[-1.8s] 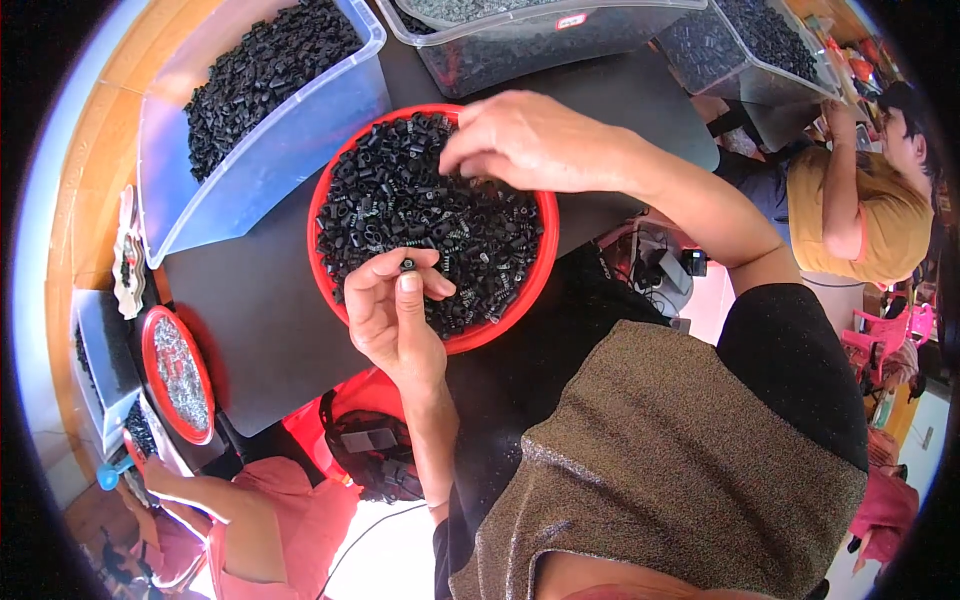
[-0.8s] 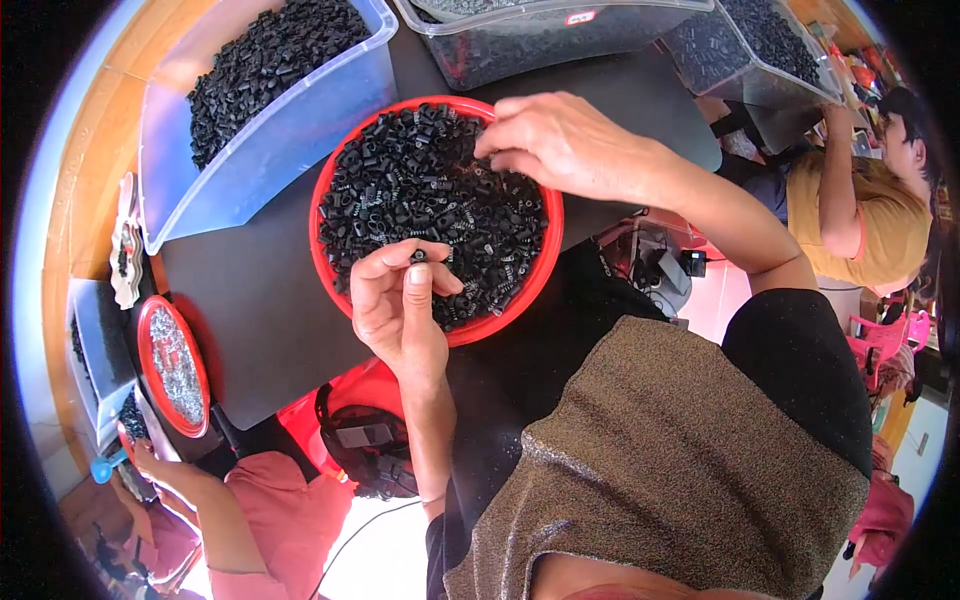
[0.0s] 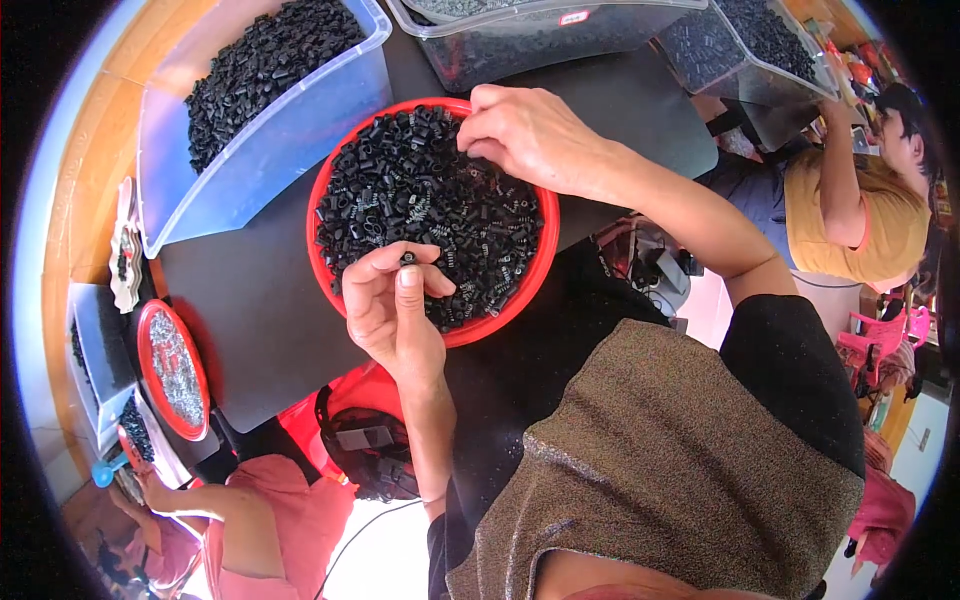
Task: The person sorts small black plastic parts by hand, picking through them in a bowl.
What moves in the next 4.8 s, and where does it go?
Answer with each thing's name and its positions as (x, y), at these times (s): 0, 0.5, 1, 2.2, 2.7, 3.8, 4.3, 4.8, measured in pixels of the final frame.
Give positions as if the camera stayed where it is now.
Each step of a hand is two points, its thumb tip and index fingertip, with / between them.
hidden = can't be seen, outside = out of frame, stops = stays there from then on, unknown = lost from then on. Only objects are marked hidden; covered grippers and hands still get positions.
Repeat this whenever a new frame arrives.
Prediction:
small black plastic barrel: (408, 258) (410, 256) (417, 245) (396, 250) (402, 247) (448, 260) (450, 264) (440, 250)
small black plastic plunger: hidden hidden (420, 215) hidden (405, 232) (447, 252) (450, 256) (440, 244)
left hand: (409, 265)/(395, 253) (410, 263)/(398, 250) (411, 252)/(408, 235) (392, 258)/(393, 249) (402, 253)/(388, 236) (439, 264)/(435, 261) (444, 266)/(438, 261) (437, 255)/(428, 253)
right hand: (479, 146)/(475, 140) (473, 153)/(472, 148) (439, 216)/(439, 199) (421, 253)/(396, 234) (427, 230)/(418, 221) (457, 254)/(459, 254) (459, 265)/(461, 261) (452, 247)/(461, 257)

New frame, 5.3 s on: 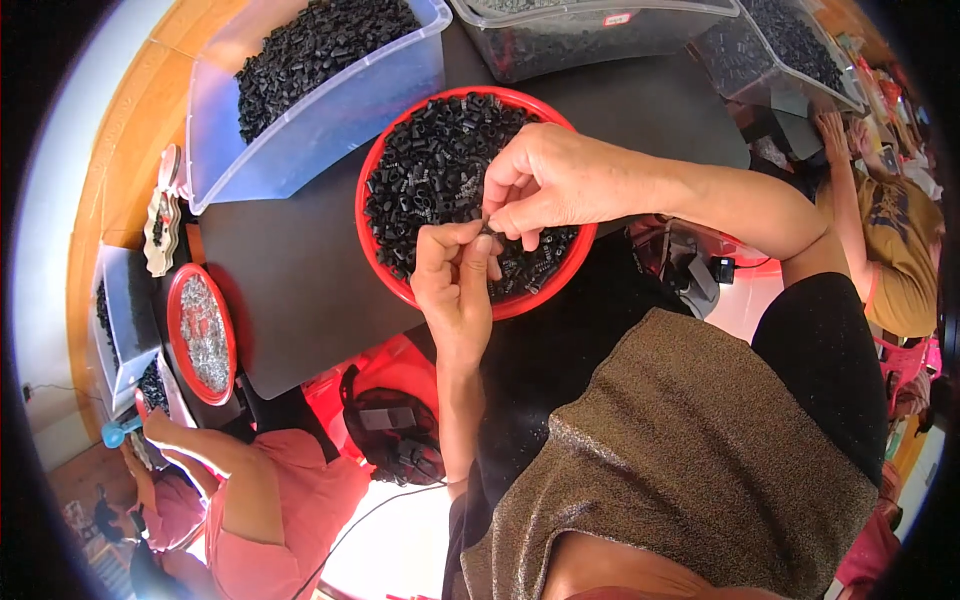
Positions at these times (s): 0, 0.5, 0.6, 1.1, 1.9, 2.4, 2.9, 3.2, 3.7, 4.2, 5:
small black plastic barrel: (486, 231) (482, 247) (487, 251) hidden hidden hidden hidden hidden hidden hidden hidden
small black plastic plunger: (487, 223) (483, 240) (488, 244) hidden hidden hidden hidden hidden hidden hidden hidden
small black plastic barrel: hidden hidden hidden hidden hidden (461, 221) (464, 226) (468, 228) (475, 220) (473, 225) (484, 226)
left hand: (481, 239)/(477, 232) (479, 249)/(472, 247) (482, 251)/(477, 246) (472, 240)/(472, 226) (466, 237)/(466, 227) (452, 225)/(447, 205) (459, 228)/(462, 206) (458, 232)/(461, 217) (463, 224)/(467, 205) (467, 229)/(468, 208) (482, 231)/(471, 221)
right hand: (504, 224)/(508, 228) (495, 251)/(502, 246) (497, 252)/(502, 248) (374, 30)/(373, 28) (509, 175)/(503, 162) (479, 208)/(462, 202) (531, 160)/(532, 155) (520, 173)/(522, 159) (523, 168)/(527, 155) (533, 162)/(528, 155) (486, 199)/(476, 199)

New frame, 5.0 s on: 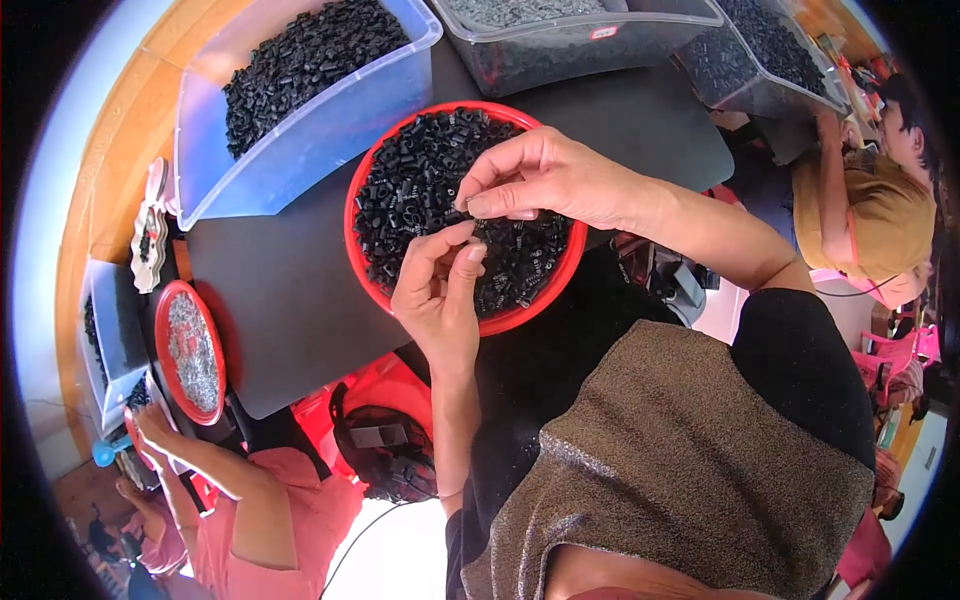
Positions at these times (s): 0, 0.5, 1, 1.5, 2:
small black plastic barrel: (475, 240) (467, 241) (458, 235) (443, 235) (453, 234)
left hand: (473, 245)/(462, 235) (478, 247)/(454, 238) (455, 243)/(452, 232) (442, 243)/(439, 230) (450, 243)/(446, 225)
right hand: (478, 213)/(467, 213) (478, 237)/(466, 230) (507, 203)/(490, 189) (512, 182)/(512, 173) (484, 192)/(496, 184)

